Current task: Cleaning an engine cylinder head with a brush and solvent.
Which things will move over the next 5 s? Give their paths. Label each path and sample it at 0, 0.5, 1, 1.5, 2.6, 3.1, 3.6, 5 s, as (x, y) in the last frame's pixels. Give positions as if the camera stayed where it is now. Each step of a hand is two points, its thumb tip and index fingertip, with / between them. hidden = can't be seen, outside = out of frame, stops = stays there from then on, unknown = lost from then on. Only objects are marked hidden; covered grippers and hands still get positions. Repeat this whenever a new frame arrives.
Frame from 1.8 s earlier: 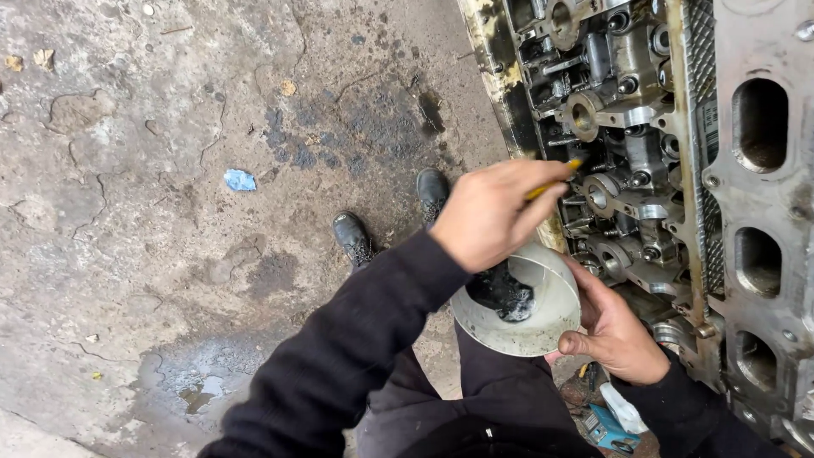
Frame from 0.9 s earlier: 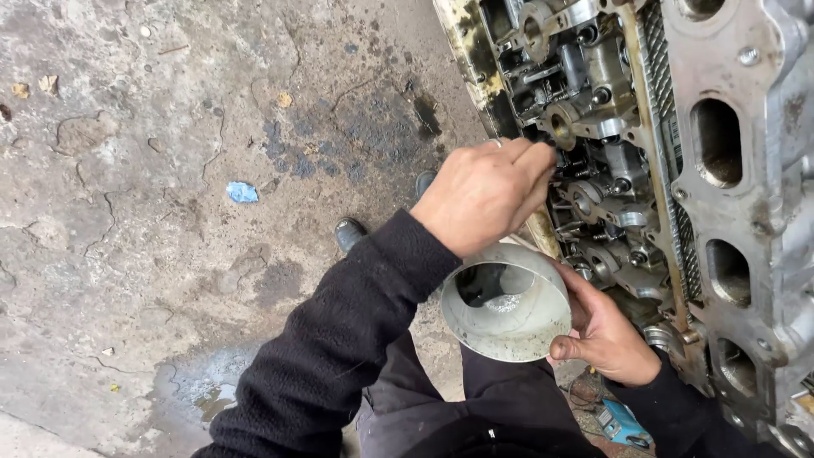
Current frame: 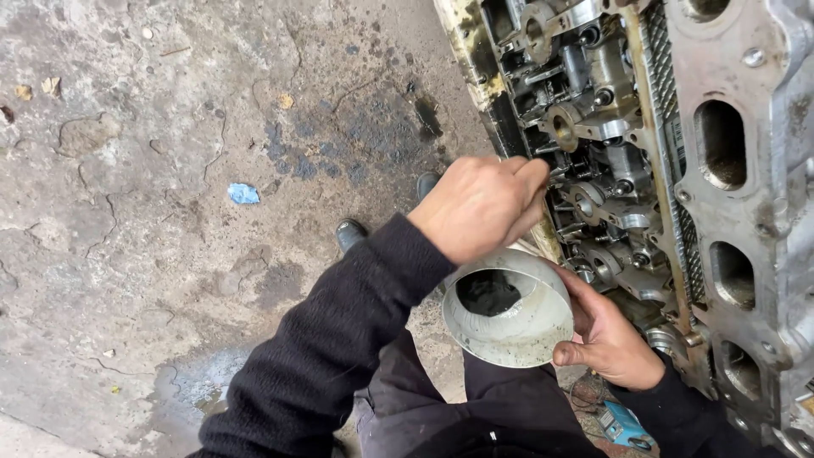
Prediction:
yellow-handled brush: (557, 179) (563, 209) (586, 234) (489, 336) (436, 78) (467, 145) (470, 141) (491, 171)
translucent white plastic bowl: (507, 308) (518, 322) (532, 344) (527, 330) (502, 295) (509, 292) (511, 306) (515, 338)
left hand: (541, 200)/(524, 189) (542, 240)/(541, 226) (567, 253)/(555, 243) (488, 349)/(490, 341) (429, 111)/(427, 88) (454, 153)/(457, 136) (455, 169)/(459, 151) (480, 197)/(484, 182)
right hand: (560, 352)/(543, 260) (575, 372)/(551, 274) (591, 404)/(561, 295) (573, 382)/(557, 287) (535, 329)/(538, 264) (544, 325)/(545, 261) (551, 343)/(549, 272) (558, 384)/(548, 301)

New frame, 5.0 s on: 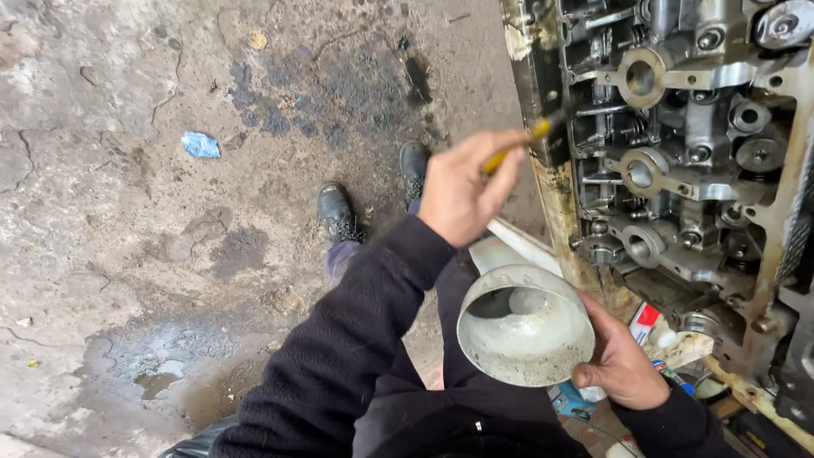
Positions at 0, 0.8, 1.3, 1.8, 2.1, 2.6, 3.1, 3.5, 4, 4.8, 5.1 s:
yellow-handled brush: (533, 135) (559, 262) (554, 268) (543, 236) (556, 206) (534, 83) (500, 7) outside outside outside outside
translucent white plastic bowl: (525, 326) (526, 386) (544, 393) (545, 379) (539, 373) (529, 346) (506, 306) (511, 306) (528, 289) (530, 275) (529, 281)
left hand: (516, 166)/(522, 148) (544, 269)/(552, 255) (542, 289)/(549, 274) (528, 254)/(532, 239) (533, 211)/(539, 194) (524, 113)/(531, 97) (477, 27)/(480, 7) (537, 6)/outside outside outside outside
right hand: (580, 377)/(557, 288) (573, 451)/(562, 360) (591, 457)/(574, 350) (595, 440)/(578, 342) (590, 437)/(572, 338) (578, 407)/(565, 315) (556, 373)/(550, 283) (559, 375)/(554, 281) (589, 348)/(572, 248) (602, 336)/(569, 238) (601, 338)/(571, 240)

